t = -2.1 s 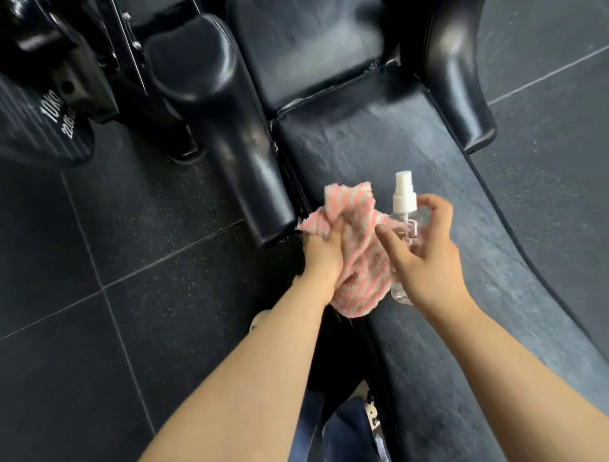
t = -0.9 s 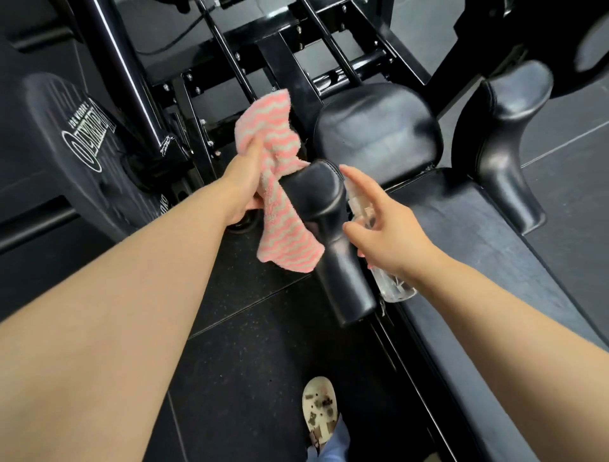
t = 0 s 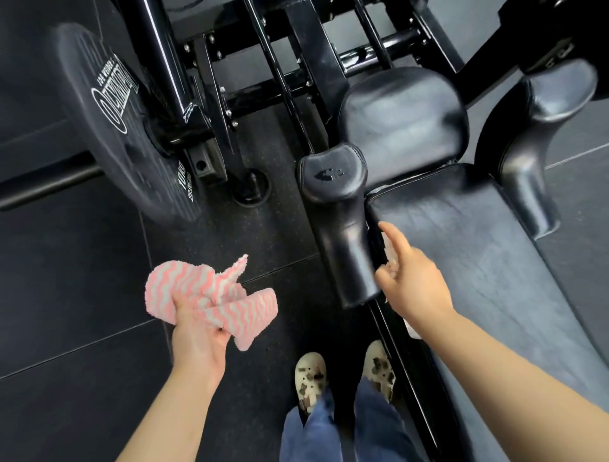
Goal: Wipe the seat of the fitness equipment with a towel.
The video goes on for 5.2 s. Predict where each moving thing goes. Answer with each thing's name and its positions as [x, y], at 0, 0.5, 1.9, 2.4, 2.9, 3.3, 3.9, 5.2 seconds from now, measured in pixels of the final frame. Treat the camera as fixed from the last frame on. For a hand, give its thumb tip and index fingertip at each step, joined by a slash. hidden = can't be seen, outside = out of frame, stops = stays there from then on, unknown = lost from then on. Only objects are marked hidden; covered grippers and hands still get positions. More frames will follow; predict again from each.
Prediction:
pink and white striped towel: [211, 298] [262, 281] hidden hidden [317, 14] [359, 5] [472, 131] [382, 196]
clear spray bottle with white nozzle: [396, 276] [440, 270] [605, 216] [501, 141] [437, 188] [515, 179] [529, 298] [533, 310]
left hand: [208, 279]/[230, 273] [242, 266]/[264, 268] unknown
right hand: [386, 267]/[379, 224] [433, 259]/[426, 211] outside [513, 112]/[539, 77] [439, 163]/[454, 126] [514, 150]/[590, 109] [515, 283]/[555, 289] [457, 211]/[448, 214]

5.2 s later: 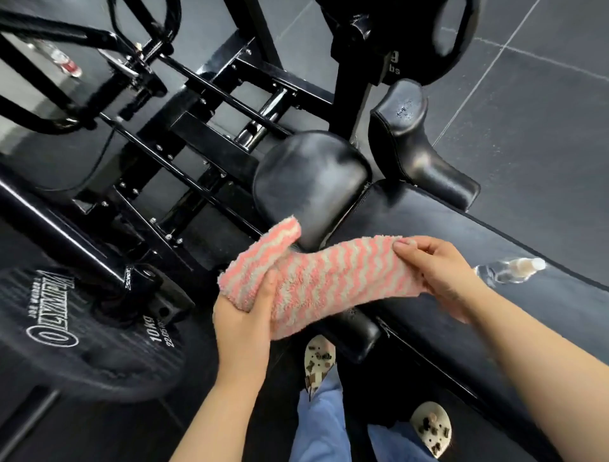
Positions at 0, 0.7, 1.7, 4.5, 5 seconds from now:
pink and white striped towel: [319, 279] [284, 257] [266, 263] [313, 306] [350, 340]
left hand: [278, 267]/[262, 260] [283, 257]/[263, 238] [297, 283]/[252, 277] unknown
right hand: [387, 245]/[381, 253] [292, 251]/[285, 237] [273, 264]/[291, 233] [329, 314]/[329, 280] [362, 356]/[357, 314]

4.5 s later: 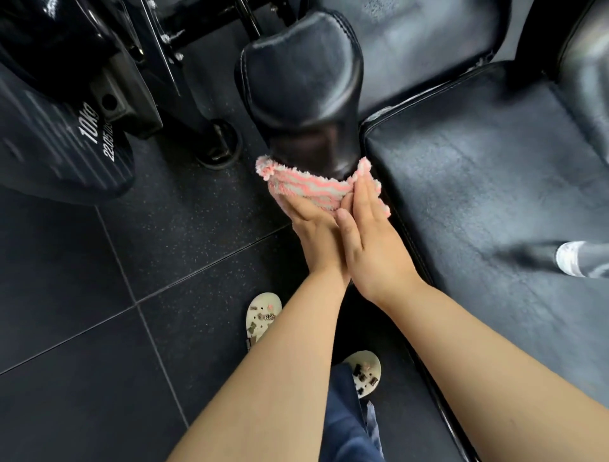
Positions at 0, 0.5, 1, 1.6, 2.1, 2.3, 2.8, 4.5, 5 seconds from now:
pink and white striped towel: [322, 189] [350, 254] [331, 226] [332, 238] [307, 198] [292, 172] [296, 66] [312, 131] [303, 114]
right hand: [340, 209]/[361, 166] [360, 280]/[373, 230] [345, 238]/[356, 185] [344, 257]/[370, 217] [318, 193]/[361, 130] [306, 167]/[356, 101] [323, 90]/[371, 3] [373, 20]/[325, 61] unknown

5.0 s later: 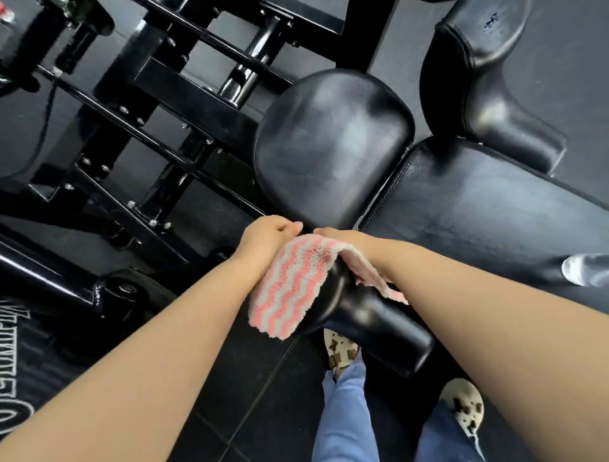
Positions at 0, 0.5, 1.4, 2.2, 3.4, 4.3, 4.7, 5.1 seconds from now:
pink and white striped towel: [304, 271] [304, 265] [304, 278] hidden [397, 362] [455, 205] [325, 58] [323, 149]
left hand: [293, 222]/[294, 233] [304, 226]/[322, 261] [277, 301]/[293, 284] unknown

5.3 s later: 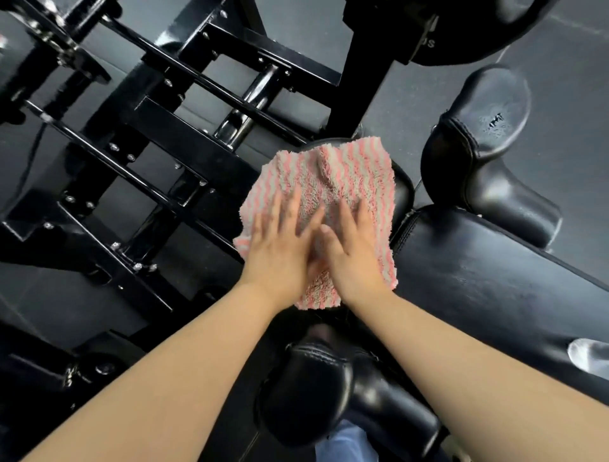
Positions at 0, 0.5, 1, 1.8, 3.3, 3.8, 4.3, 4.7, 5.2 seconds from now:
pink and white striped towel: [319, 210] [350, 180] [317, 233] [344, 194] [292, 249] [294, 248] [293, 240] [299, 251] [282, 210]
left hand: [321, 250]/[316, 194] [360, 170]/[362, 132] [271, 319]/[291, 279] [364, 178]/[367, 135] [263, 277]/[293, 267] [259, 255]/[282, 244] [261, 245]/[292, 244] [281, 274]/[313, 265] [245, 182]/[271, 190]
right hand: [323, 224]/[342, 193] [355, 146]/[371, 132] [322, 243]/[355, 216] [370, 160]/[389, 148] [291, 308]/[286, 295] [272, 286]/[253, 258] [266, 268]/[250, 237] [304, 304]/[276, 264] [254, 225]/[262, 186]

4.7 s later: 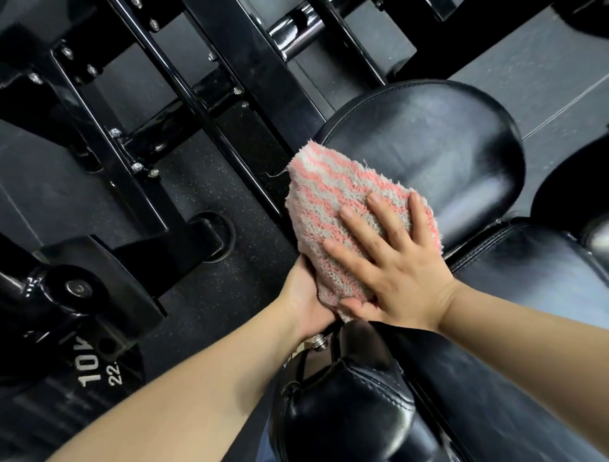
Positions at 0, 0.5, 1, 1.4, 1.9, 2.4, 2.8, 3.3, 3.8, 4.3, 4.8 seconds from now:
pink and white striped towel: [350, 219] [353, 161] [364, 165] [400, 122] [410, 172] [443, 144] [447, 141] [476, 199] [479, 141] [434, 105] [427, 122]
left hand: [314, 238]/[355, 239] [317, 105]/[344, 129] [352, 123]/[333, 133] [397, 66]/[377, 87] [444, 166]/[369, 150] [514, 80]/[453, 99] [497, 189]/[508, 130] [497, 211]/[469, 195] [492, 139]/[464, 148] [473, 75]/[427, 106] [527, 189]/[494, 156]
right hand: [340, 286]/[324, 230] [317, 171]/[336, 119] [368, 176]/[376, 131] [408, 103]/[418, 75] [429, 190]/[470, 160] [520, 110]/[482, 130] [506, 237]/[508, 222] [501, 241]/[521, 220] [498, 242]/[522, 218] [499, 245]/[509, 224] [500, 247]/[509, 232]

